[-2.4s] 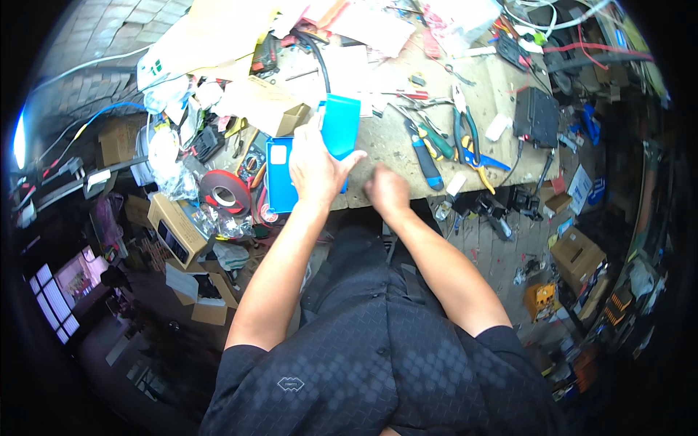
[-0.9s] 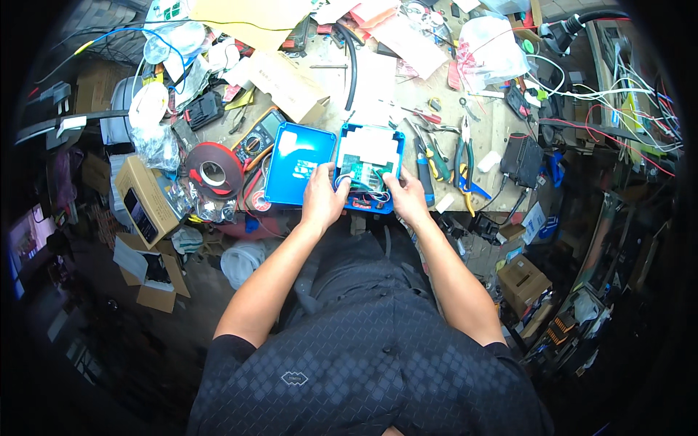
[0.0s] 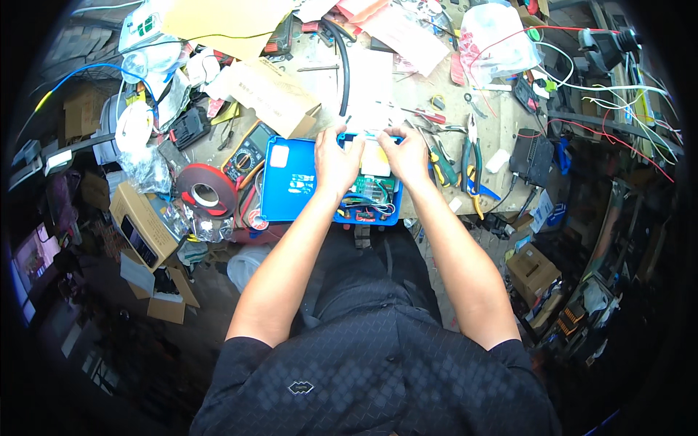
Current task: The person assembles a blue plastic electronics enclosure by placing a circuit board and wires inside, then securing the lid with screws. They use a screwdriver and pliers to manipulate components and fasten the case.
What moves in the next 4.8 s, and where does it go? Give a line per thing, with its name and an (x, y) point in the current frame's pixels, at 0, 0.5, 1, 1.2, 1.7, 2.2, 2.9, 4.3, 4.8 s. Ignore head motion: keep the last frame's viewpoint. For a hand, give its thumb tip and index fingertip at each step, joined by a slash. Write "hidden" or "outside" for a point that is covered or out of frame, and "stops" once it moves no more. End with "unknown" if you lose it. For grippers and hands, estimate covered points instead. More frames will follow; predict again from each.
needle-nose pliers with pale worn handles: (433, 130) (433, 130) (433, 130) (433, 130) (433, 130) (436, 129) (465, 120) (415, 189) (411, 194)
left hand: (359, 139)/(341, 127) (364, 138)/(345, 128) (378, 143)/(368, 118) (376, 152)/(355, 117) (397, 186)/(352, 131) (399, 185)/(351, 130) (400, 186)/(352, 130) (382, 161)/(357, 122) unknown
right hand: (380, 138)/(387, 133) (376, 146)/(385, 136) (394, 172)/(405, 148) (430, 166)/(439, 154) (458, 161)/(469, 155) (439, 146)/(443, 137) (466, 131)/(466, 134) (401, 192)/(400, 205) (400, 198)/(395, 210)

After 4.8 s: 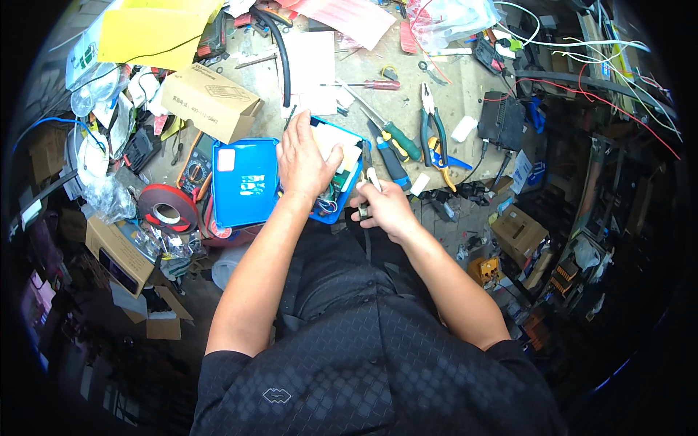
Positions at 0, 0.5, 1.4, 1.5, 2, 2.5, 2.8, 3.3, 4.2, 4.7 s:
needle-nose pliers with pale worn handles: (372, 177) (375, 169) (380, 163) (383, 155) (373, 166) (386, 168) (365, 160) (358, 151) stops
right hand: (360, 183)/(357, 195) (366, 178)/(367, 190) (380, 154)/(387, 170) (380, 147)/(389, 160) (369, 161)/(373, 179) (385, 168)/(383, 189) (366, 164)/(370, 184) (360, 157)/(368, 174) (360, 163)/(369, 175) (360, 167)/(365, 180)

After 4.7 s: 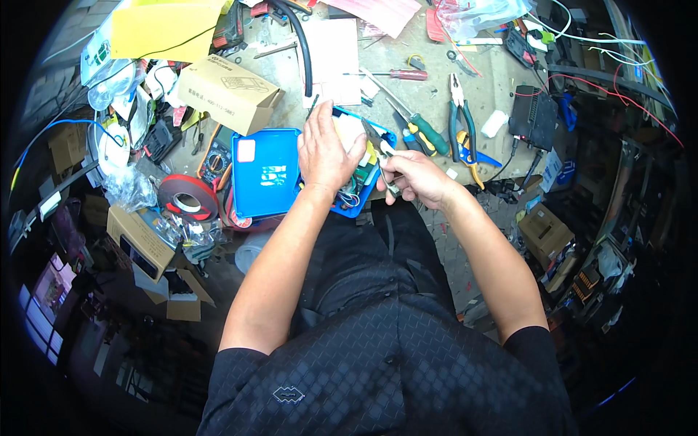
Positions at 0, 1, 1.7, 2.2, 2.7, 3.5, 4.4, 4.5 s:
needle-nose pliers with pale worn handles: (383, 149) (389, 142) (380, 149) (376, 150) (431, 157) (464, 64) stops
left hand: (360, 138)/(325, 100) (361, 138)/(326, 101) (358, 138)/(325, 100) (357, 140)/(329, 99) (365, 139)/(331, 99) (278, 206)/(266, 194) (294, 168)/(294, 156) (293, 169)/(290, 156)
right hand: (384, 161)/(389, 174) (391, 152)/(396, 162) (384, 157)/(392, 174) (387, 154)/(391, 177) (415, 176)/(417, 184) (471, 100)/(476, 89) (468, 157)/(468, 149) (469, 146)/(470, 139)

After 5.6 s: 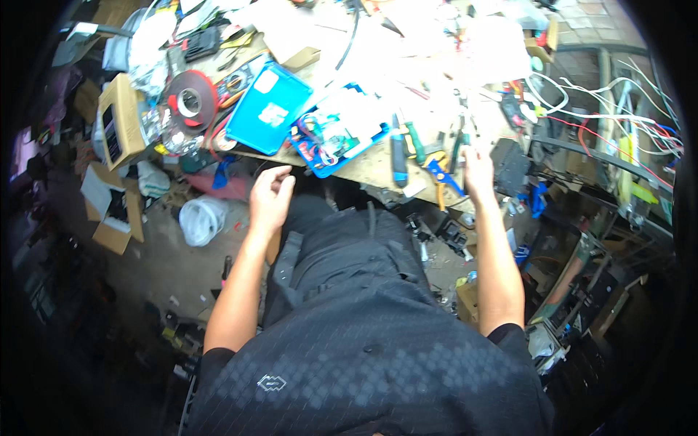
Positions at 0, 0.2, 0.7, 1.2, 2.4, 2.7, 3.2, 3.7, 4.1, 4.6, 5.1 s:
needle-nose pliers with pale worn handles: (464, 104) (464, 104) (464, 104) (469, 102) (342, 106) (339, 104) (347, 109) (344, 108) (340, 106) (342, 107) (331, 104)
green-handled combination pliers: (462, 135) (454, 138) (429, 140) stops
left hand: (291, 179)/(288, 168) (299, 175)/(296, 165) (294, 184)/(291, 173) (293, 155)/(289, 143) (334, 116)/(321, 109) (335, 115)/(322, 109) (335, 115)/(322, 109) (335, 115)/(321, 109) (335, 114)/(321, 109) (335, 115)/(321, 109) (324, 112)/(318, 104)
right hand: (463, 146)/(461, 151) (449, 150)/(454, 154) (450, 126)/(474, 122) (471, 118)/(478, 118) (350, 108)/(357, 117) (346, 105)/(359, 113) (346, 118)/(370, 123) (346, 114)/(363, 123) (343, 111)/(362, 120) (345, 115)/(369, 117) (337, 109)/(354, 118)

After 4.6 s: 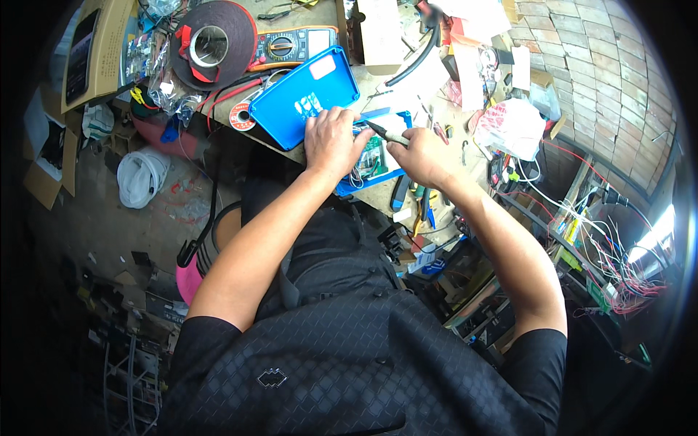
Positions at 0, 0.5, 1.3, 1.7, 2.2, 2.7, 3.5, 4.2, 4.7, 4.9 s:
needle-nose pliers with pale worn handles: (390, 135) (394, 135) (390, 143) (387, 138) (386, 135) (382, 144) (386, 141) (380, 148) (458, 160) (459, 158)
left hand: (370, 133)/(356, 119) (367, 128)/(363, 117) (273, 175)/(262, 169) (350, 141)/(335, 119) (357, 140)/(343, 122) (356, 138)/(344, 122) (356, 139)/(344, 122) (353, 138)/(341, 120) (277, 99)/(266, 83) (273, 101)/(262, 95)
right hand: (391, 145)/(406, 152) (398, 143)/(403, 155) (393, 150)/(400, 166) (392, 139)/(400, 156) (390, 138)/(401, 156) (381, 154)/(399, 161) (386, 146)/(394, 165) (383, 157)/(393, 167) (449, 168)/(458, 169) (450, 174)/(458, 168)

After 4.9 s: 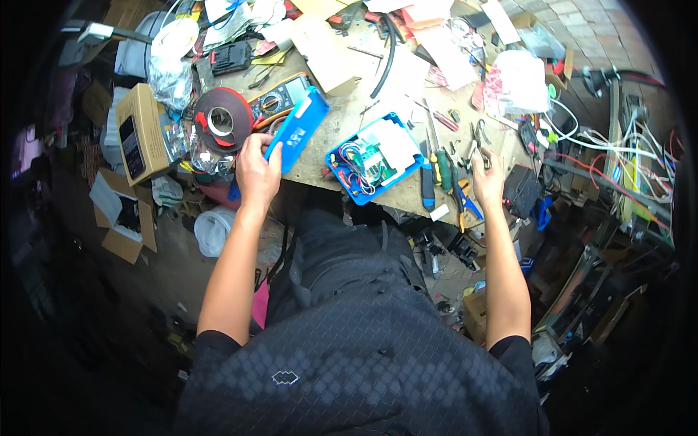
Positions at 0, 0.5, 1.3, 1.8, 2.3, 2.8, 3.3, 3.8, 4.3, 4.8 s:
blue enclosure lid: (296, 131) (372, 152) (374, 157) (377, 153) (371, 159) (371, 160) (373, 164) (372, 165) (369, 162) (367, 160)
left hand: (279, 144)/(270, 142) (360, 180)/(365, 172) (366, 207)/(347, 139) (370, 200)/(363, 137) (352, 148)/(344, 128) (353, 149)/(343, 131) (353, 152)/(343, 133) (376, 129)/(369, 119) (372, 127)/(365, 118) (371, 124)/(362, 116)
right hand: (475, 158)/(484, 150) (391, 170)/(390, 157) (376, 179)/(379, 169) (392, 174)/(395, 182) (394, 171)/(397, 173) (395, 171)/(405, 171) (394, 169)/(406, 170) (389, 171)/(401, 171) (389, 166)/(388, 170) (390, 161)/(384, 171)

